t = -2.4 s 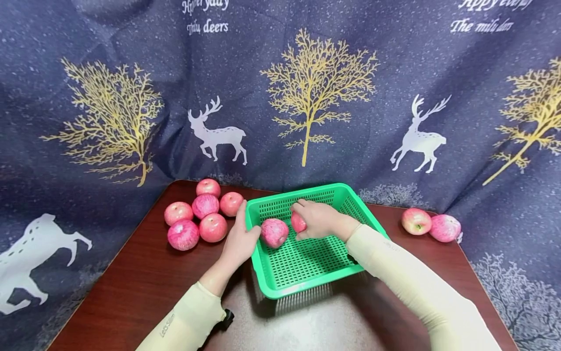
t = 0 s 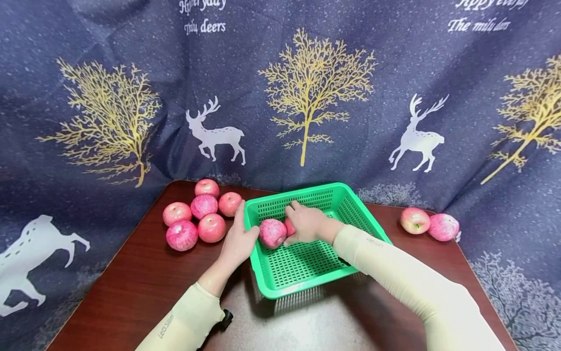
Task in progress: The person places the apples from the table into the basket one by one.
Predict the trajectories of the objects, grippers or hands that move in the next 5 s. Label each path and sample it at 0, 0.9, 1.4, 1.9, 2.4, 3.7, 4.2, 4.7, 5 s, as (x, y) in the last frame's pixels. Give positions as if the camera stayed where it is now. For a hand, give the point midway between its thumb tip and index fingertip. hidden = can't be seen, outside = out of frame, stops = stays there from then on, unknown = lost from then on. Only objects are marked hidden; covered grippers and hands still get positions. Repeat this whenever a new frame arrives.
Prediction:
right hand: (284, 231) (287, 221) (298, 204) (310, 198) (325, 197) (361, 204) (373, 205) (384, 202) (390, 201)

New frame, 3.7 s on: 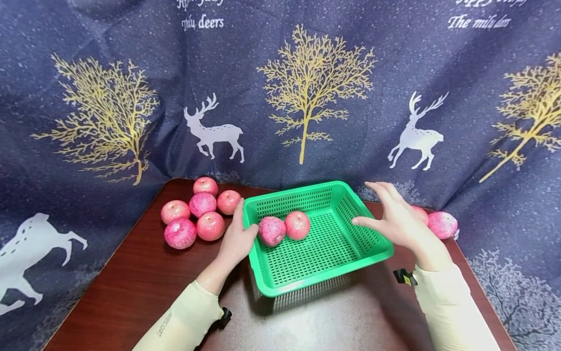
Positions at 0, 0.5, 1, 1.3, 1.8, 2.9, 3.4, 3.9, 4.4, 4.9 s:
right hand: (360, 202) (372, 203) (383, 200) (389, 200) (398, 200) (415, 206) (421, 210) (424, 214) (425, 216) (426, 223)

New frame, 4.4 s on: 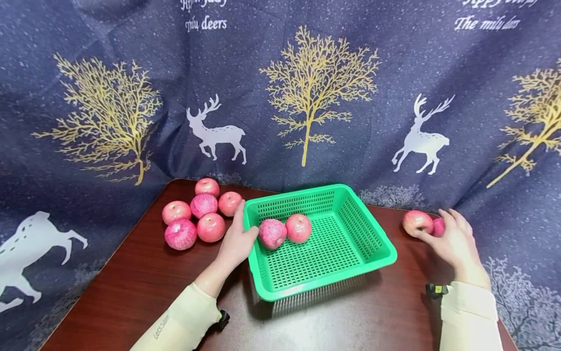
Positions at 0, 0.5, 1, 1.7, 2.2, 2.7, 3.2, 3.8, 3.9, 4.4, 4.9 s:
pink striped apple: (441, 227) (441, 227) (442, 230) (443, 234) (443, 235) (447, 231) (448, 225) (446, 213) (446, 213) (441, 207) (435, 204)
right hand: (430, 221) (431, 228) (433, 229) (440, 235) (442, 235) (447, 229) (448, 219) (446, 208) (445, 207) (442, 200) (434, 199)

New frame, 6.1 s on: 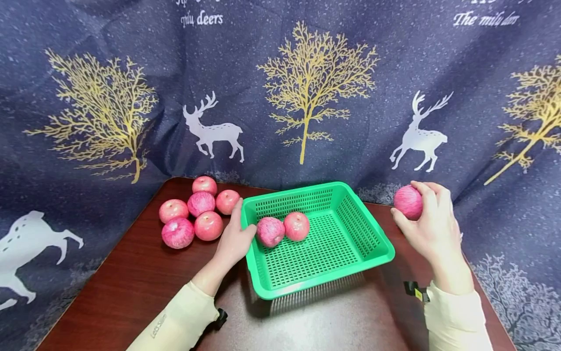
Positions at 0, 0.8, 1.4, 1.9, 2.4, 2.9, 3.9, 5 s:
pink striped apple: (409, 202) (388, 204) (372, 202) (357, 198) (345, 198) (330, 202) (318, 214) (314, 220)
right hand: (405, 197) (384, 200) (367, 200) (350, 195) (338, 196) (324, 206) (315, 219) (312, 225)

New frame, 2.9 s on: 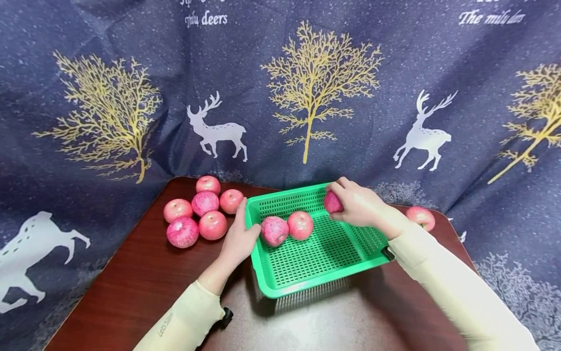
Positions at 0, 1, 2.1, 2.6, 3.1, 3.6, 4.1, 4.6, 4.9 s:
pink striped apple: (335, 202) (322, 214) (318, 219) (317, 220) (317, 219) (323, 217) stops
right hand: (328, 205) (318, 218) (315, 224) (312, 222) (312, 222) (315, 220) (324, 207) (340, 196) (353, 192)

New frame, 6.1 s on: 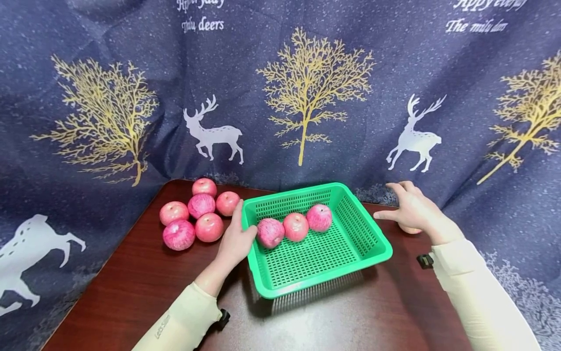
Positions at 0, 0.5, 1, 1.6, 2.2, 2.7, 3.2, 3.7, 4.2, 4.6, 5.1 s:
red and yellow apple: (410, 227) (410, 227) (410, 227) (410, 227) (410, 227) (410, 227) (405, 217) (405, 218) (405, 217) (400, 217) (392, 206)
right hand: (381, 199) (393, 203) (397, 208) (398, 212) (396, 214) (398, 216) (400, 218) (402, 217) (401, 217) (396, 216) (387, 204)

